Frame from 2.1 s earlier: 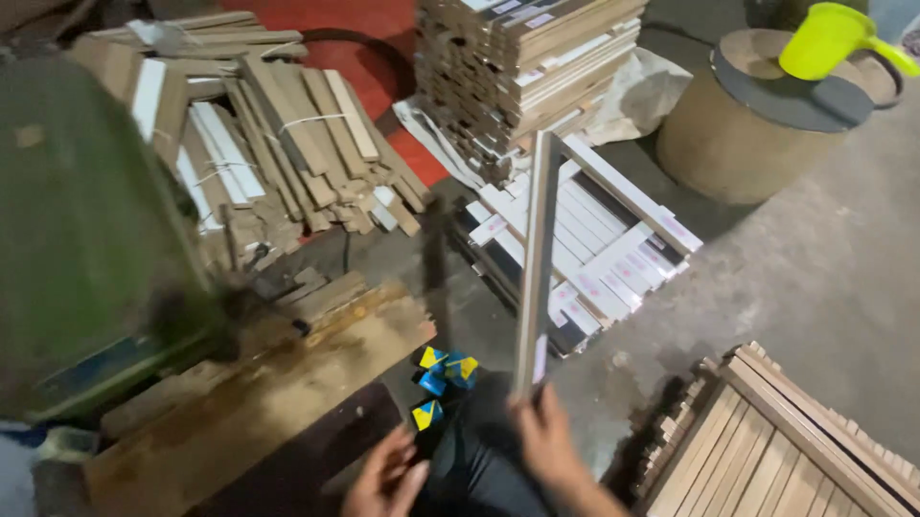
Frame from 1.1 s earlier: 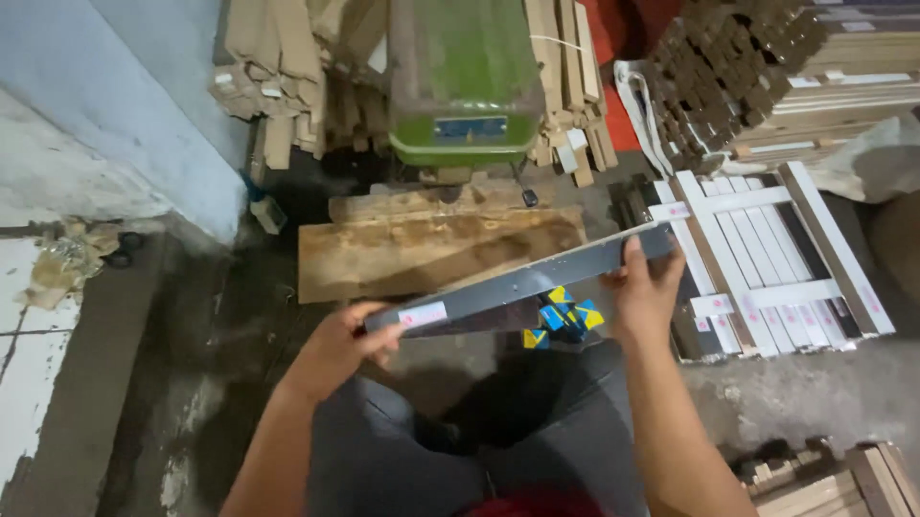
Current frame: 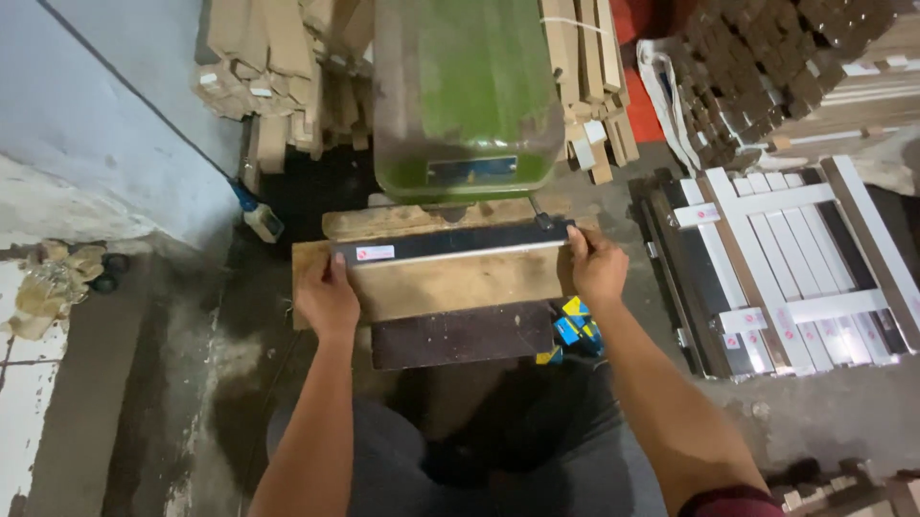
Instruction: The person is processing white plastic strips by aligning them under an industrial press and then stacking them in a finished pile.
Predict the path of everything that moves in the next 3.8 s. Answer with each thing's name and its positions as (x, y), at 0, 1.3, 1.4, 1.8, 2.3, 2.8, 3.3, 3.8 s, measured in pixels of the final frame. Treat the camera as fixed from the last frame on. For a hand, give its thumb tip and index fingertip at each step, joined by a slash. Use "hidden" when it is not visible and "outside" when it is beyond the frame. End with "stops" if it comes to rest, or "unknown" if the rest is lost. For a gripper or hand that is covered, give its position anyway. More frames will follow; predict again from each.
drill press feed handle with black knobs: (542, 218) (542, 218) (542, 218) (542, 218) (542, 218) (541, 214) (555, 182) (574, 135)
left hand: (340, 258)/(331, 256) (325, 250)/(323, 246) (322, 250)/(322, 245) (326, 251)/(321, 246) (366, 246)/(341, 240) (431, 254)/(434, 241) (431, 245)/(431, 237) (433, 243)/(432, 237)
right hand: (570, 228)/(576, 235) (569, 230)/(568, 232) (569, 230)/(568, 232) (573, 230)/(570, 231) (589, 221)/(589, 218) (532, 213)/(525, 233) (525, 105)/(514, 109) (576, 146)/(565, 122)

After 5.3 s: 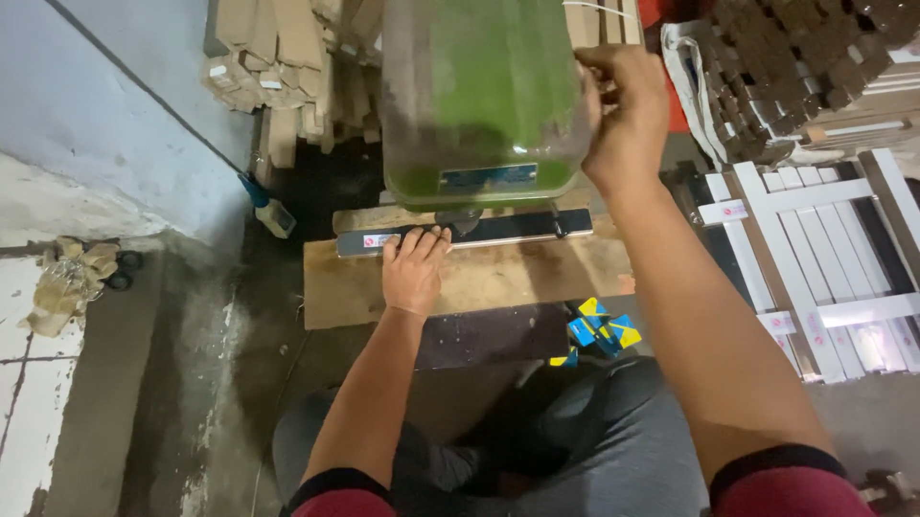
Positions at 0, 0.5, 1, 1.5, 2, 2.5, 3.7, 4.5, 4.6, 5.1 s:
black-faced wooden strip with white label: (466, 231) (464, 234) (466, 233) (523, 229) stops
drill press feed handle with black knobs: (597, 89) (566, 220) (564, 222) (564, 222) (564, 222) (561, 224) (597, 146) (578, 200) (578, 198) (596, 125)
left hand: (434, 253)/(447, 235) (442, 251)/(448, 233) (343, 249)/(332, 253) (399, 248)/(398, 247) (400, 244)/(397, 242) (448, 251)/(444, 231) (448, 265)/(445, 235) (455, 268)/(451, 235) stops
right hand: (588, 69)/(582, 70) (578, 220)/(586, 218) (591, 227)/(590, 232) (653, 223)/(649, 227) (651, 219)/(647, 225) (576, 215)/(564, 217) (597, 164)/(589, 131) (580, 215)/(574, 201) (582, 209)/(574, 197) (592, 129)/(590, 113)

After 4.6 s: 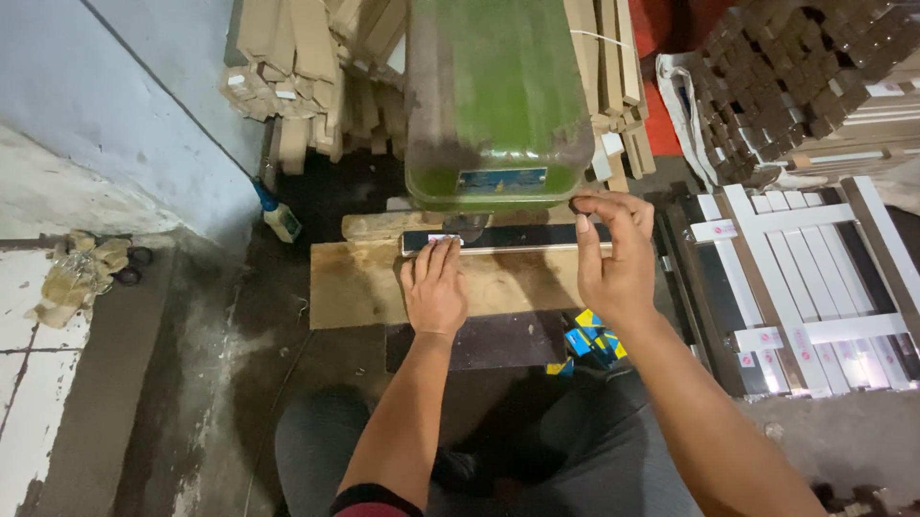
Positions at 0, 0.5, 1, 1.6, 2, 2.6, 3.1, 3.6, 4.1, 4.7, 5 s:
black-faced wooden strip with white label: (526, 237) (525, 237) (527, 237) (524, 237) (551, 238) (569, 235) stops
drill press feed handle with black knobs: (581, 205) (598, 139) (579, 140) (558, 233) (558, 233) (558, 233) (558, 233) (577, 215) (585, 120) (578, 207) (578, 205)
left hand: (457, 273)/(456, 241) (457, 268)/(458, 242) (455, 269)/(458, 245) (415, 248)/(401, 237) (432, 253)/(431, 251) (452, 246)/(452, 241) (455, 243)/(452, 242) (454, 245)/(451, 244) (451, 249)/(450, 243) stops
right hand: (584, 216)/(577, 204) (595, 142)/(594, 127) (584, 132)/(574, 106) (641, 234)/(646, 238) (666, 237)/(666, 238) (682, 236)/(684, 237) (649, 214)/(654, 216) (536, 189)/(525, 200) (577, 92)/(574, 78) (576, 234)/(580, 206) (578, 232)/(580, 206)

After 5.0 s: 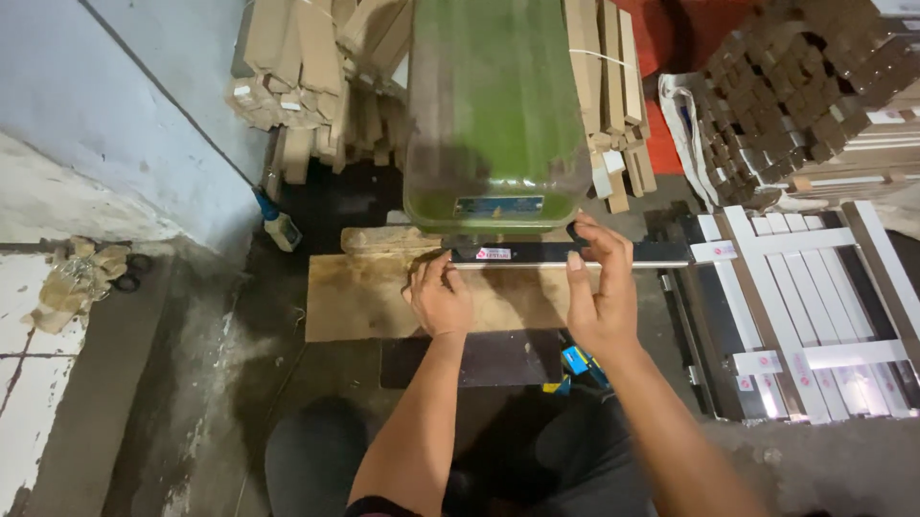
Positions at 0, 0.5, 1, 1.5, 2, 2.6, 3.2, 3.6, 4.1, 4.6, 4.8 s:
black-faced wooden strip with white label: (565, 254) (563, 256) (573, 255) (573, 255) (570, 255) (451, 269) (409, 257) stops
drill press feed handle with black knobs: (576, 230) (579, 221) (591, 135) (576, 157) (559, 249) (559, 249) (559, 249) (559, 249) (561, 240) (577, 230) (591, 125)
left hand: (450, 270)/(451, 259) (454, 259)/(451, 263) (453, 260)/(447, 262) (453, 263)/(447, 264) (453, 261)/(447, 263) (324, 283)/(321, 284) (284, 271)/(283, 269) (339, 264)/(332, 255) (449, 286)/(451, 259) stops
right hand: (576, 258)/(578, 232) (584, 235)/(581, 217) (596, 135)/(593, 133) (560, 205)/(561, 184) (690, 254)/(699, 252) (582, 277)/(581, 273) (533, 260)/(533, 254) (552, 262)/(553, 265) (542, 234)/(538, 242) (562, 113)/(550, 108) (592, 137)/(580, 116)

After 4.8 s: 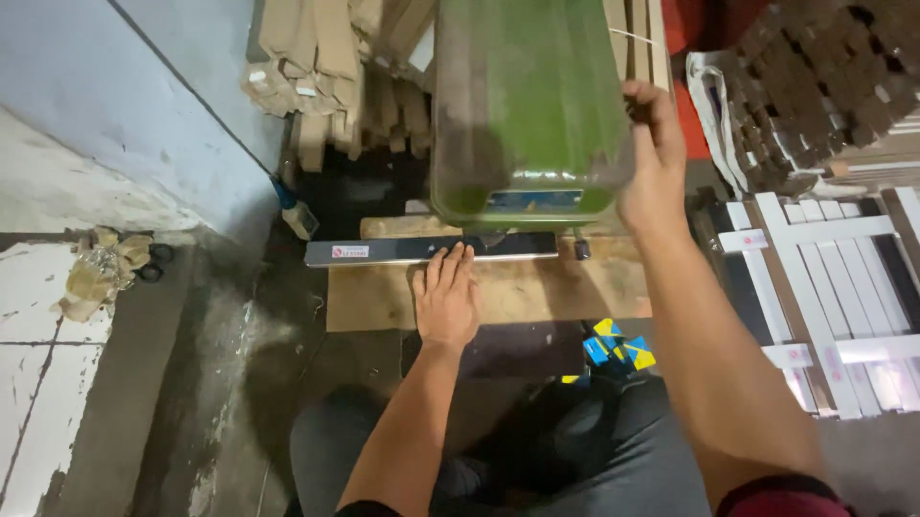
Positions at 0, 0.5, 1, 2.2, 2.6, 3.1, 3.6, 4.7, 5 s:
black-faced wooden strip with white label: (431, 250) (434, 254) (434, 252) (433, 251) (433, 252) (381, 258) stops
drill press feed handle with black knobs: (628, 115) (611, 228) (615, 218) (581, 243) (581, 248) (581, 248) (581, 248) (598, 239) (604, 235)
left hand: (471, 285)/(469, 251) (472, 287)/(474, 253) (476, 287)/(478, 252) (472, 288)/(475, 254) (327, 269)/(308, 260) (269, 276)/(252, 272) (315, 247)/(282, 254) (480, 287)/(476, 249) (479, 287)/(476, 250)
right hand: (629, 128)/(616, 105) (615, 252)/(609, 226) (617, 231)/(609, 216) (590, 253)/(574, 265) (554, 260)/(553, 259) (504, 263)/(505, 261) (506, 262)/(505, 257) (552, 177)/(556, 178) (611, 100)/(598, 83)

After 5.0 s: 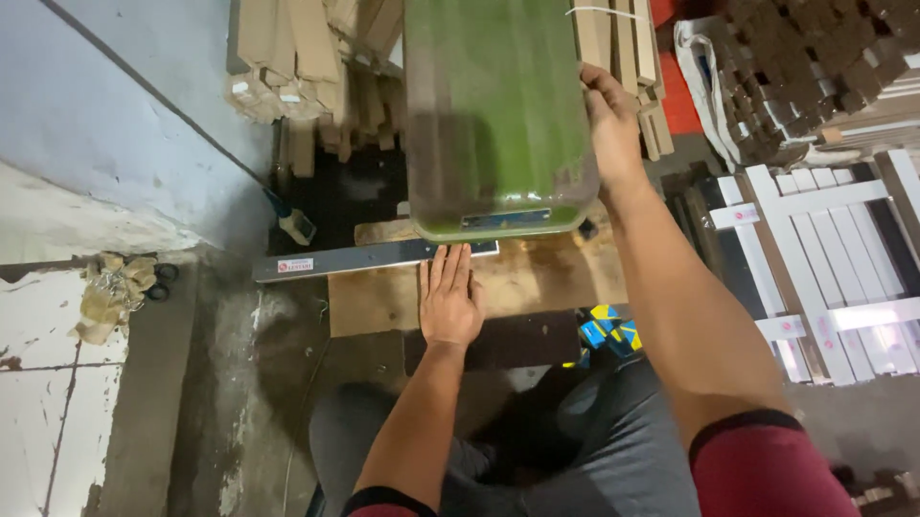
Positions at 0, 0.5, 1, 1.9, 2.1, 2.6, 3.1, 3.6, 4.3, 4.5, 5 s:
black-faced wooden strip with white label: (375, 256) (375, 257) (374, 255) (376, 256) (377, 256) (379, 253) (489, 269) (557, 242) (550, 242) stops
drill press feed handle with black knobs: (588, 227) (590, 217) (588, 222) (596, 153) (582, 210) (575, 238) (575, 238) (575, 238) (584, 236) (596, 226) (577, 239)
left hand: (472, 282)/(467, 247) (474, 281)/(467, 245) (476, 282)/(469, 245) (478, 279)/(471, 244) (476, 278)/(472, 245) (284, 255)/(246, 261) (392, 291)/(358, 265) (465, 266)/(457, 239) stops
right hand: (585, 95)/(572, 76) (602, 222)/(591, 204) (591, 234)/(583, 220) (586, 167)/(590, 132) (593, 225)/(591, 218) (496, 247)/(498, 245) (602, 254)/(601, 246) (673, 231)/(682, 225) (566, 240)/(570, 246) (562, 224)/(570, 224) (581, 256)/(581, 237)

